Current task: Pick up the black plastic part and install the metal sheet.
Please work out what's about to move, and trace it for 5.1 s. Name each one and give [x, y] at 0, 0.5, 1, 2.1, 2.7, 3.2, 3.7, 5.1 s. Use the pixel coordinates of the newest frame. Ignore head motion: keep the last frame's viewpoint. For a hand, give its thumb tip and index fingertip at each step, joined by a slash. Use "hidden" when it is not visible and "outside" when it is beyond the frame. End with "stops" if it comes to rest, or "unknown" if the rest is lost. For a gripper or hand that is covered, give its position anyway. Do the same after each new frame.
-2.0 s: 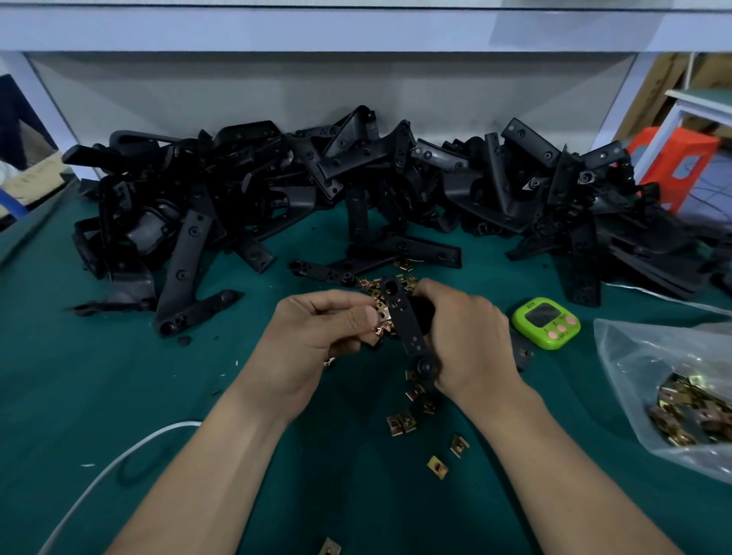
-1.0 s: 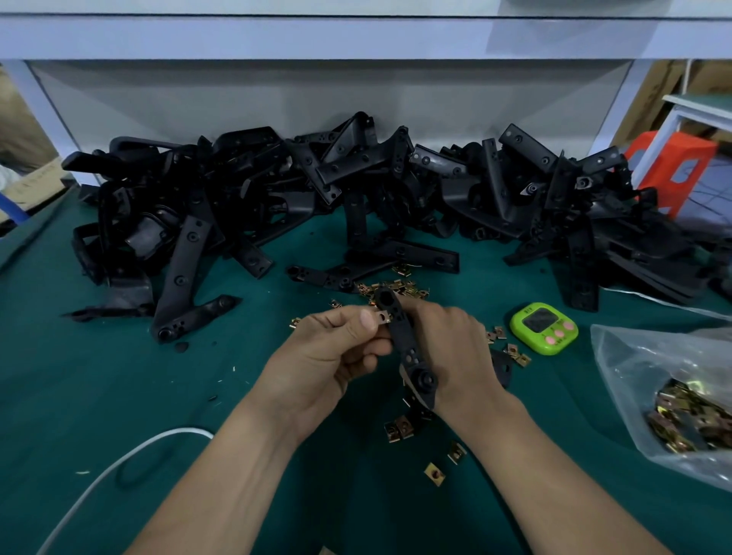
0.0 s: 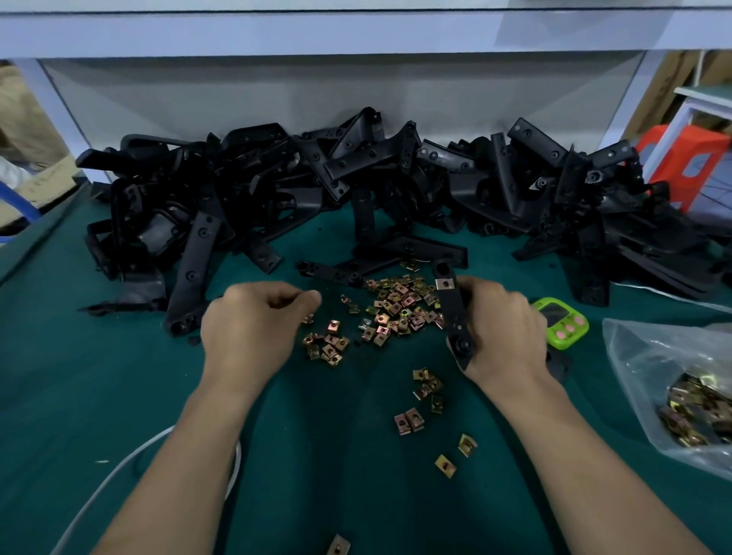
black plastic bracket: [456, 311] [446, 315] [442, 322] [436, 316] [429, 318] [432, 318] [428, 318] [422, 311]
brass metal clip: [445, 284] [433, 288] [430, 292] [422, 293] [413, 296] [417, 295] [412, 293] [407, 290]
brass metal clip: hidden hidden hidden [388, 321] [411, 337] [415, 334] [421, 339] [425, 332]
left hand: [320, 289]/[314, 309] [422, 369]/[430, 357] [390, 326]/[394, 321] [390, 330]/[390, 316] [415, 344]/[414, 327] [421, 337]/[422, 331] [426, 344]/[421, 342] [421, 336]/[425, 342]
right hand: [462, 325]/[448, 298] [453, 334]/[439, 306] [419, 323]/[423, 328] [445, 326]/[432, 302] [437, 328]/[434, 302] [435, 321]/[439, 306] [432, 333]/[434, 308] [418, 320]/[429, 302]

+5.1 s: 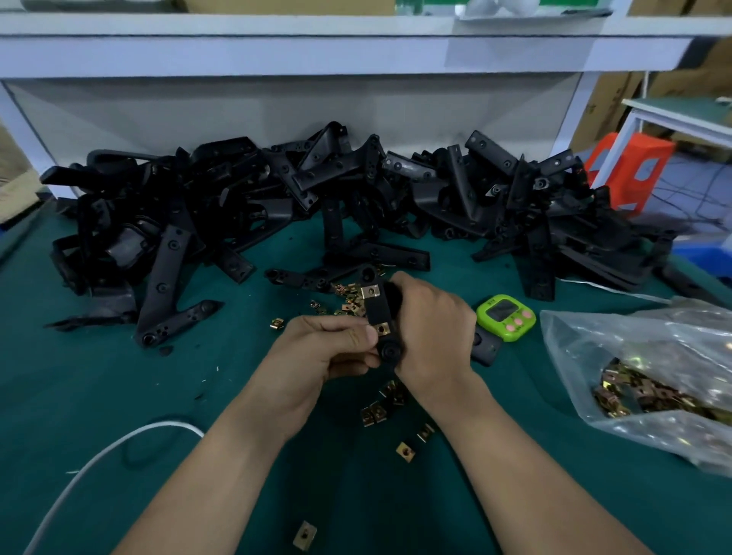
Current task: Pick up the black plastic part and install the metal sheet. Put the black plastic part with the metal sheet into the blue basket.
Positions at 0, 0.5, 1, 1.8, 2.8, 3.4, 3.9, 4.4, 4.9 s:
black plastic bracket: [385, 311] [559, 216] outside hidden hidden hidden hidden hidden hidden
black plastic bracket: hidden hidden hidden hidden [372, 265] [366, 298] [383, 302] [372, 305] [374, 300]
brass metal clip: [371, 292] [524, 173] hidden hidden hidden hidden hidden hidden hidden
left hand: [379, 333]/[383, 338] [504, 204]/[532, 221] outside [679, 221]/[687, 207] [348, 271]/[346, 250] [318, 315]/[324, 244] [327, 339]/[349, 334] [327, 317]/[340, 315] [339, 327]/[336, 303]
right hand: [382, 320]/[391, 302] [575, 322]/[590, 284] outside outside/[698, 245] [436, 238]/[429, 209] [395, 324]/[393, 306] [399, 327]/[402, 305] [393, 332]/[394, 311] [395, 330]/[395, 307]

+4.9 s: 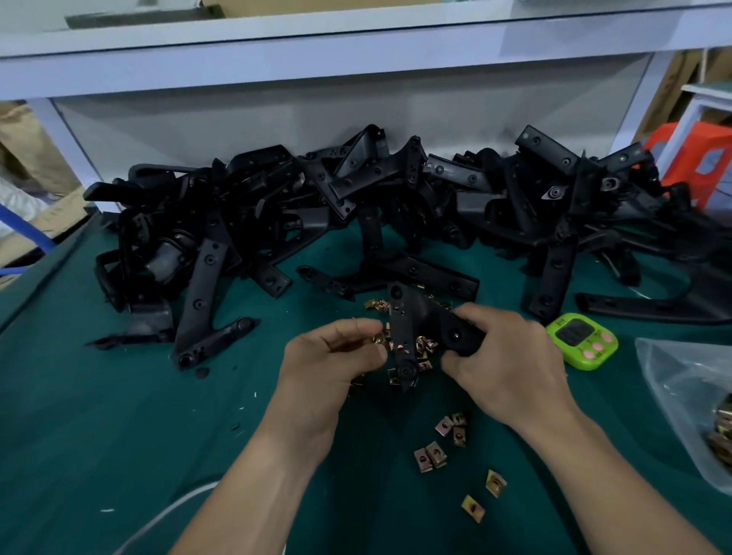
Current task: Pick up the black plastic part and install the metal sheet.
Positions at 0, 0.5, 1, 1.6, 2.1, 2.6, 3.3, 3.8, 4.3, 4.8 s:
black plastic bracket: [423, 320] [426, 319] [422, 329] [425, 330] [421, 339] [425, 332] [423, 349] [446, 318] [439, 325] [452, 313]
brass metal clip: [381, 339] [385, 326] [389, 330] [381, 327] [378, 332] [392, 333] [399, 348] [423, 315] [415, 321] [432, 300]
left hand: [386, 353]/[384, 327] [381, 328]/[387, 326] [385, 328]/[390, 317] [387, 345]/[375, 315] [383, 349]/[373, 319] [392, 339]/[385, 317] [399, 350]/[399, 334] [322, 333]/[333, 343] [398, 380]/[398, 361] [399, 356]/[410, 323]
right hand: [449, 355]/[447, 328] [449, 353]/[449, 328] [440, 366]/[441, 340] [441, 366]/[440, 336] [438, 373]/[435, 332] [450, 362]/[447, 335] [452, 371]/[435, 340] [460, 339]/[465, 312] [454, 347]/[457, 324] [476, 340]/[475, 315]

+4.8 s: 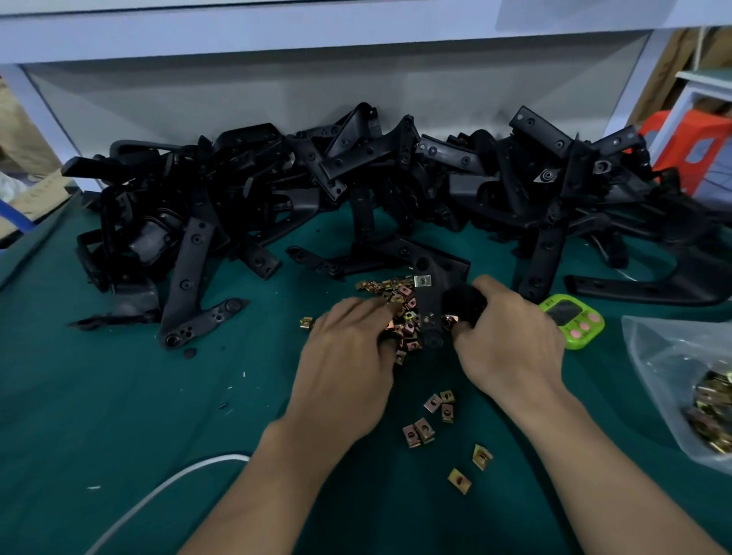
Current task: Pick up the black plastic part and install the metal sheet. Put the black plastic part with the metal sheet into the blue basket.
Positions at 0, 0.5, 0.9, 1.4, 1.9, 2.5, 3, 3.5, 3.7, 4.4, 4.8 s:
black plastic bracket: [443, 294] [440, 296] [439, 295] [439, 295] [436, 293] [426, 302] [423, 291] [453, 276] [644, 270] outside hidden
brass metal clip: [423, 280] [420, 284] [418, 288] [417, 287] [415, 283] [402, 295] [397, 280] [397, 234] [564, 202] hidden hidden
brass metal clip: hidden hidden [386, 314] [410, 333] [408, 329] [416, 335] [402, 321] hidden hidden hidden hidden
left hand: [389, 336]/[400, 303] [355, 340]/[378, 335] [384, 314]/[384, 310] [402, 336]/[406, 330] [403, 330]/[405, 324] [411, 335]/[409, 334] [351, 282]/[394, 303] [395, 261]/[408, 244] [532, 244]/[542, 203] outside outside
right hand: [466, 321]/[465, 296] [460, 320]/[457, 294] [457, 322]/[453, 292] [455, 323]/[453, 294] [438, 320]/[447, 292] [433, 326]/[437, 297] [429, 321]/[437, 296] [499, 367]/[487, 283] outside/[707, 296] outside outside

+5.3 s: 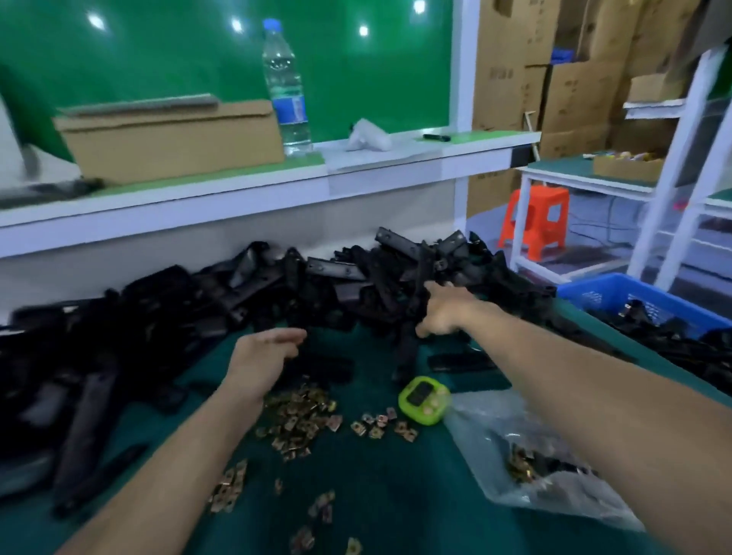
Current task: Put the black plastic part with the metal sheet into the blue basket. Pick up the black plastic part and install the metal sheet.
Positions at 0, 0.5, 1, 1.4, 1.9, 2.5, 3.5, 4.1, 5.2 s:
black plastic bracket: [406, 349] [324, 370] [301, 395] [296, 414] [275, 440] [270, 437] [242, 425] [277, 435] [310, 436]
left hand: [292, 352]/[310, 335] [196, 425]/[215, 407] [257, 455]/[260, 427] [256, 444]/[252, 416] [242, 426]/[236, 407] [231, 423]/[253, 423] [234, 428]/[235, 413] [294, 469]/[278, 476] [231, 450]/[237, 462]
right hand: [413, 331]/[430, 295] [320, 360]/[349, 324] [328, 375]/[305, 350] [324, 392]/[333, 326] [280, 429]/[255, 419] [299, 404]/[297, 388] [279, 456]/[275, 459] [291, 396]/[271, 403] [304, 388]/[299, 407]

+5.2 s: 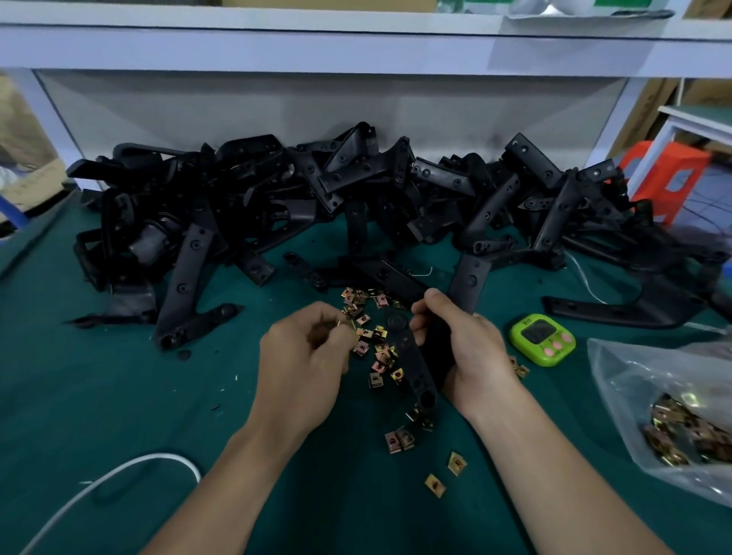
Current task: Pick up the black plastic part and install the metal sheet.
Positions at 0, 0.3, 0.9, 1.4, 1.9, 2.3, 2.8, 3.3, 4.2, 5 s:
black plastic bracket: [438, 341] [435, 341] [435, 341] [434, 342] [433, 342] [433, 343] [434, 341] [434, 343] [435, 344] [420, 355]
brass metal clip: hidden hidden hidden hidden hidden hidden hidden [375, 336] [392, 352] hidden
left hand: [343, 332]/[349, 345] [346, 322]/[352, 366] [349, 352]/[355, 332] [342, 360]/[343, 352] [337, 346]/[344, 348] [338, 349]/[348, 338] [346, 320]/[356, 324] [366, 338]/[377, 321] [393, 352]/[391, 348] [398, 366]/[393, 343]
right hand: [422, 291]/[412, 309] [420, 293]/[410, 311] [423, 293]/[411, 309] [421, 293]/[409, 309] [421, 294]/[409, 309] [421, 294]/[410, 309] [421, 294]/[409, 308] [421, 294]/[410, 308] [417, 293]/[409, 311] [409, 302]/[405, 326]

